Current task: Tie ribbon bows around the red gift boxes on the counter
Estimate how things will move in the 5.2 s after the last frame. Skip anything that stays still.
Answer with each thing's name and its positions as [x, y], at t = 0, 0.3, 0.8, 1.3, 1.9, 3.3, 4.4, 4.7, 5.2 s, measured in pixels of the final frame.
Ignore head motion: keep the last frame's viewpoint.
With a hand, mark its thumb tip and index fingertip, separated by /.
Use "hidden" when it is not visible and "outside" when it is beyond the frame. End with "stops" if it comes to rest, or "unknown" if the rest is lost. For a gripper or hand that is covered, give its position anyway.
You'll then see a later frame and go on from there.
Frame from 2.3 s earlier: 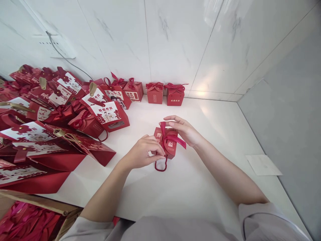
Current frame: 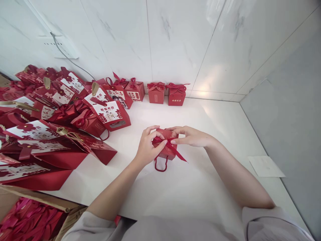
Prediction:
small red gift box with ribbon bow and cord handles: [166, 145] [166, 144] [165, 144] [164, 144] [165, 144] [163, 135] [167, 142] [170, 145] [169, 146]
left hand: [165, 141]/[164, 140] [164, 142]/[164, 141] [162, 139]/[160, 136] [157, 137]/[157, 140] [155, 133]/[157, 143] [158, 135]/[162, 132] [164, 137]/[165, 136] [167, 143]/[168, 143] [167, 145]/[168, 144]
right hand: [172, 141]/[175, 144] [172, 135]/[175, 138] [174, 131]/[171, 134] [176, 137]/[175, 140] [176, 135]/[166, 132] [169, 129]/[167, 132] [171, 133]/[170, 142] [171, 129]/[168, 137] [173, 132]/[171, 140]

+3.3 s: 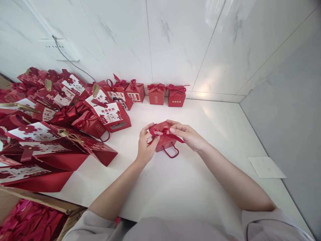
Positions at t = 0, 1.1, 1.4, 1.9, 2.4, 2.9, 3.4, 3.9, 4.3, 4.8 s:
small red gift box with ribbon bow and cord handles: [164, 137] [168, 144] [170, 146] [170, 147] [170, 147] [170, 148] [170, 147] [170, 147] [169, 144] [162, 137]
left hand: [158, 136]/[162, 134] [164, 138]/[165, 137] [167, 144]/[168, 144] [168, 146]/[169, 146] [167, 146]/[168, 146] [167, 146]/[168, 146] [163, 143]/[165, 141] [159, 141]/[157, 147] [157, 136]/[154, 145] [153, 132]/[150, 140]
right hand: [170, 130]/[167, 133] [171, 134]/[171, 143] [172, 130]/[168, 138] [173, 133]/[171, 141] [174, 143]/[175, 142] [173, 141]/[180, 143] [174, 141]/[178, 142] [174, 134]/[169, 132] [155, 157]/[154, 150] [161, 153]/[162, 148]

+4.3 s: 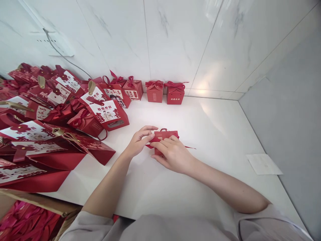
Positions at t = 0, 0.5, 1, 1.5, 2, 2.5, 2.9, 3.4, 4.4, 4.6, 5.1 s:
small red gift box with ribbon bow and cord handles: [167, 143] [159, 136] [160, 138] [162, 139] [162, 139] [164, 141] [164, 141] [164, 140] [163, 141] [163, 141] [161, 138]
left hand: [155, 134]/[152, 144] [151, 131]/[148, 139] [158, 136]/[155, 139] [158, 137]/[154, 136] [160, 137]/[160, 137] [162, 139]/[163, 139] [163, 139]/[162, 139] [163, 139]/[162, 138] [154, 138]/[154, 139] [156, 142]/[154, 145] [152, 131]/[149, 142]
right hand: [153, 156]/[151, 149] [159, 152]/[160, 146] [165, 146]/[160, 147] [176, 154]/[173, 156] [173, 142]/[172, 144] [173, 135]/[168, 133] [172, 132]/[166, 129] [174, 130]/[167, 125] [174, 131]/[168, 129] [174, 131]/[169, 130] [175, 131]/[176, 137]

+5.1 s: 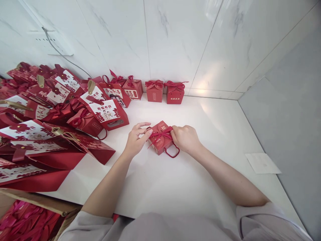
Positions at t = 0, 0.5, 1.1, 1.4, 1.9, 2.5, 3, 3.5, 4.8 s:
small red gift box with ribbon bow and cord handles: [161, 137] [161, 137] [160, 135] [160, 137] [160, 137] [161, 141] [163, 143] [163, 144] [166, 145]
left hand: [152, 131]/[149, 141] [150, 131]/[148, 141] [148, 129]/[145, 140] [146, 126]/[146, 132] [157, 138]/[151, 142] [160, 143]/[154, 148] [159, 146]/[153, 150] [156, 147]/[149, 154] [162, 144]/[162, 143]
right hand: [175, 131]/[176, 137] [174, 131]/[175, 136] [175, 131]/[175, 136] [173, 130]/[172, 132] [167, 131]/[169, 134] [169, 134]/[171, 142] [167, 127]/[163, 134] [173, 125]/[165, 135] [171, 129]/[167, 133]

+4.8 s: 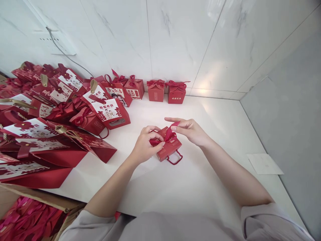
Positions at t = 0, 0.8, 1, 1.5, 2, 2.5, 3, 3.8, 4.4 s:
left hand: [163, 143]/[164, 142] [159, 141]/[162, 142] [162, 143]/[163, 143] [161, 139]/[162, 138] [163, 137]/[161, 140] [164, 141]/[162, 139] [158, 138]/[158, 137] [153, 131]/[154, 139] [156, 135]/[153, 133]
right hand: [172, 128]/[169, 132] [178, 122]/[171, 119] [175, 131]/[166, 127] [179, 147]/[176, 151] [186, 146]/[181, 152] [173, 135]/[171, 136] [176, 133]/[170, 131] [154, 152]/[153, 147] [181, 160]/[178, 167]

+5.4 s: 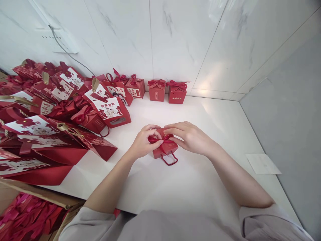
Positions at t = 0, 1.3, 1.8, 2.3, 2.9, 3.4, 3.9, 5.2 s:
small red gift box with ribbon bow and cord handles: [164, 143] [156, 120] [155, 122] [157, 122] [154, 122] [160, 121] [154, 121] [152, 120]
left hand: [162, 141]/[162, 141] [146, 123]/[151, 120] unknown

